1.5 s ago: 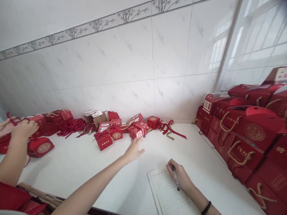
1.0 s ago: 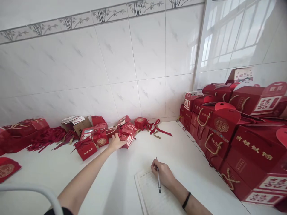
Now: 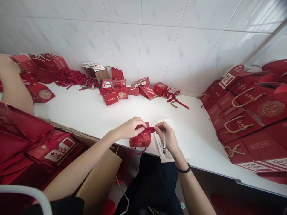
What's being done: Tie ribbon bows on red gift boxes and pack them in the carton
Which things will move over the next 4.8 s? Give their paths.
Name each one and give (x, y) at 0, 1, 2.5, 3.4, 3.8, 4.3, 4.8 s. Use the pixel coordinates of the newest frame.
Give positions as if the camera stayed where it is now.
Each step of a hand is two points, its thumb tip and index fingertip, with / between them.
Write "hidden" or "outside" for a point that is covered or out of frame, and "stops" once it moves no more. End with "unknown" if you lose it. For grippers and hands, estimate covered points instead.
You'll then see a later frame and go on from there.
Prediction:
clear pen with black grip: (164, 139) (139, 153) (155, 148) (152, 133) (154, 132) (157, 132) (154, 138)
left hand: (143, 128)/(147, 129) (138, 130)/(138, 130) (139, 129)/(139, 130) (134, 125)/(128, 131) (134, 126)/(135, 126) (140, 129)/(140, 130) (141, 124)/(139, 123)
right hand: (154, 127)/(155, 129) (137, 145)/(133, 146) (149, 133)/(152, 138) (145, 123)/(149, 124) (146, 123)/(151, 123) (150, 124)/(153, 124) (148, 127)/(149, 126)

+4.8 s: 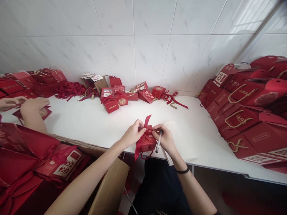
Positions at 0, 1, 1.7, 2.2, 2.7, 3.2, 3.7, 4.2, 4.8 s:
red gift box with ribbon bow and white label: (146, 140) (154, 136) (147, 141) stops
clear pen with black grip: (159, 142) (160, 132) (158, 134) (158, 137) (160, 132) (162, 137) (158, 138) (159, 139) (150, 156)
right hand: (152, 131)/(153, 130) (154, 122)/(155, 122) (152, 126)/(154, 126) (152, 133)/(157, 133) (155, 126)/(160, 129) (155, 127)/(162, 135) (152, 131)/(158, 133) (154, 130)/(159, 132) (145, 149)/(148, 153)

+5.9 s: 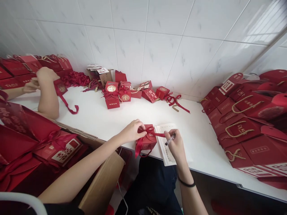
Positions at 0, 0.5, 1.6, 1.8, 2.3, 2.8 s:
clear pen with black grip: (170, 140) (153, 129) (159, 140) (159, 140) (160, 141) (167, 146)
left hand: (145, 132)/(144, 131) (141, 130)/(137, 132) (139, 132)/(141, 128) (140, 132)/(141, 133) (140, 129)/(135, 135) (140, 130)/(138, 129)
right hand: (165, 132)/(168, 135) (150, 124)/(154, 129) (154, 128)/(158, 132) (154, 129)/(159, 132) (155, 130)/(159, 133) (160, 133)/(164, 137)

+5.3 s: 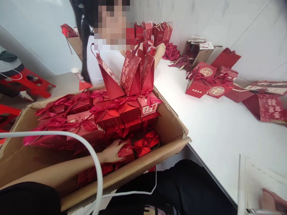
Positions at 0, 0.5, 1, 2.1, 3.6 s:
clear pen with black grip: hidden (263, 203) outside outside outside
lined paper notepad: (262, 188) (262, 188) (262, 188) (267, 203) (270, 205)

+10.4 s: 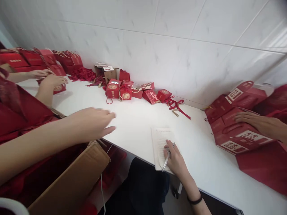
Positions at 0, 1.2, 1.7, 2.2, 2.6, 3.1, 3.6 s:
clear pen with black grip: (167, 159) (185, 126) (184, 126) (182, 126) (182, 126) (183, 126) (190, 126)
right hand: (166, 150)/(165, 141) (180, 119)/(176, 124) (170, 125)/(175, 131) (169, 126)/(173, 131) (169, 127)/(174, 131) (170, 127)/(175, 131) (180, 120)/(181, 126)

